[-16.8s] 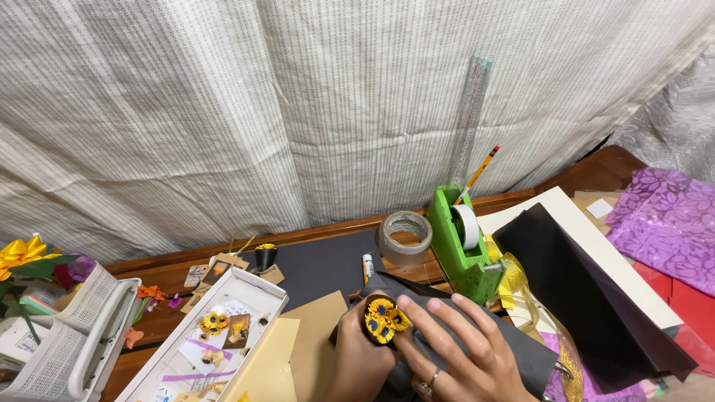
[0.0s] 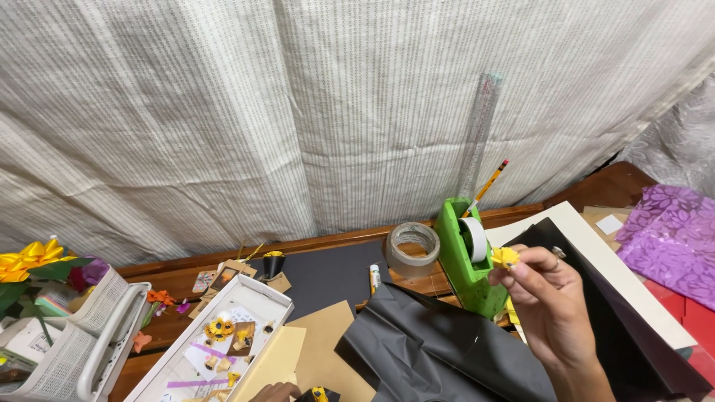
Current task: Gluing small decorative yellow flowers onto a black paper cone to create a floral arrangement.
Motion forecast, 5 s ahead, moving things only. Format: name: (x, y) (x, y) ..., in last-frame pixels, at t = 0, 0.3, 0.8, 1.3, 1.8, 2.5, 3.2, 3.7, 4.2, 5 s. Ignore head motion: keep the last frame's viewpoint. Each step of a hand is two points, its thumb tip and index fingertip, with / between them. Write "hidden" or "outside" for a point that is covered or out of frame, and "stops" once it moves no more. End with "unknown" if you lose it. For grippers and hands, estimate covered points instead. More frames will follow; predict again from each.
black paper cone bouquet with yellow flowers: hidden (308, 379) (392, 344) (383, 332) (384, 325) (388, 326) (394, 326) (396, 325) (391, 321) (401, 328)
small yellow paper flower: (504, 258) (466, 285) (454, 383) (435, 375) (428, 350) (419, 348) (422, 332) (415, 337) (407, 338) (406, 350)
right hand: (517, 269)/(512, 262) (478, 295)/(477, 291) (465, 397)/(463, 377) (438, 372)/(445, 368) (434, 352)/(443, 348) (423, 355)/(431, 351) (420, 346)/(424, 335) (419, 355)/(420, 340) (428, 367)/(425, 342) (426, 360)/(415, 342)

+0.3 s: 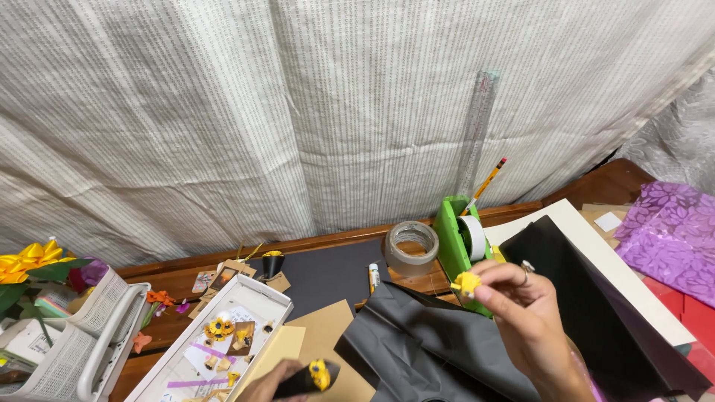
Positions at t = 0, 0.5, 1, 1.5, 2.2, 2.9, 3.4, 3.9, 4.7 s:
black paper cone bouquet with yellow flowers: (309, 379) (393, 342) (383, 331) (385, 324) (389, 325) (394, 325) (397, 324) (392, 320) (401, 327)
small yellow paper flower: (466, 284) (454, 381) (435, 372) (428, 348) (420, 346) (422, 331) (416, 336) (407, 336) (406, 348)
left hand: outside/(305, 369) (417, 372)/(395, 321) (396, 353)/(388, 305) (381, 337)/(386, 307) (410, 345)/(394, 300) (411, 345)/(400, 310) (413, 345)/(402, 305) (418, 335)/(402, 296) (409, 345)/(418, 314)
right hand: (478, 294)/(477, 290) (465, 395)/(463, 375) (439, 370)/(445, 366) (435, 351)/(443, 346) (423, 353)/(431, 349) (421, 345)/(425, 333) (419, 353)/(421, 338) (429, 365)/(426, 341) (426, 358)/(416, 340)

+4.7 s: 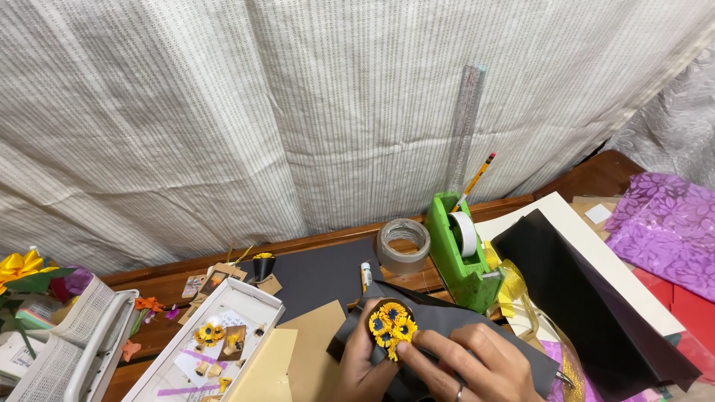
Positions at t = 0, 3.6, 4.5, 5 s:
black paper cone bouquet with yellow flowers: (391, 327) (375, 308) (373, 321) (372, 319)
left hand: (399, 345)/(408, 314) (386, 333)/(383, 289) (382, 343)/(369, 291) (380, 341)/(365, 288)
right hand: (414, 359)/(404, 341) outside/(433, 394) (412, 341)/(395, 331) (410, 330)/(413, 318)

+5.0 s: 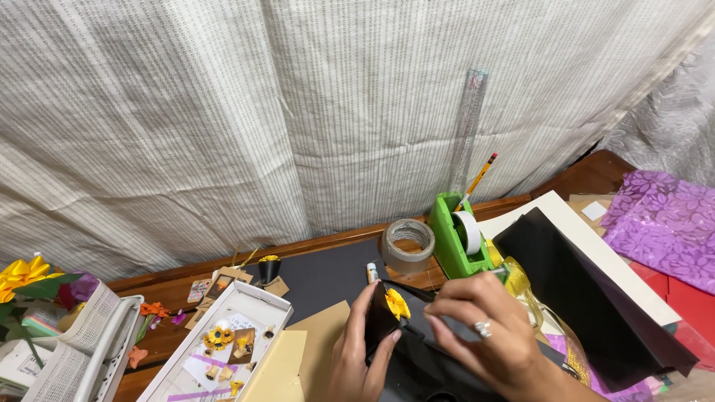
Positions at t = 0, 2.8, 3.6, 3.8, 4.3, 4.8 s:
black paper cone bouquet with yellow flowers: (385, 313) (365, 357) (386, 295) (384, 288) (431, 251) (436, 245)
left hand: (394, 334)/(378, 283) (407, 369)/(400, 346) (396, 354)/(394, 307) (384, 332)/(383, 304) (389, 330)/(384, 309) (278, 277)/(262, 276)
right hand: (428, 319)/(431, 307) outside/(572, 388) (389, 318)/(385, 286) (388, 308)/(385, 282) (424, 276)/(431, 239) (433, 271)/(435, 234)

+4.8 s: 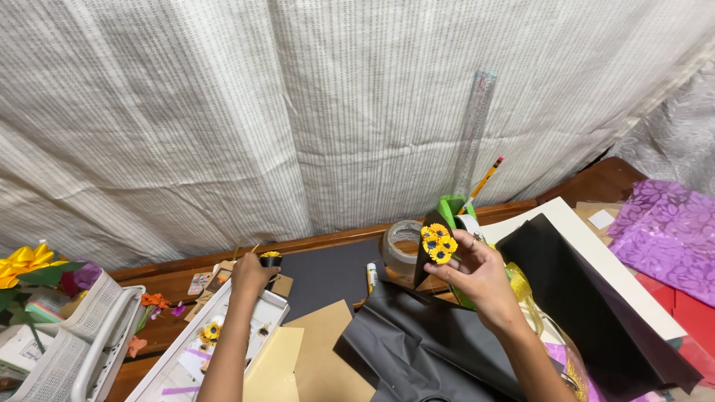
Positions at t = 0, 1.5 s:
black paper cone bouquet with yellow flowers: (436, 246) (404, 255)
second black paper cone bouquet: (271, 262) (370, 261)
left hand: (279, 270)/(262, 269) (390, 277)/(375, 251)
right hand: (432, 272)/(436, 234) (405, 280)/(414, 250)

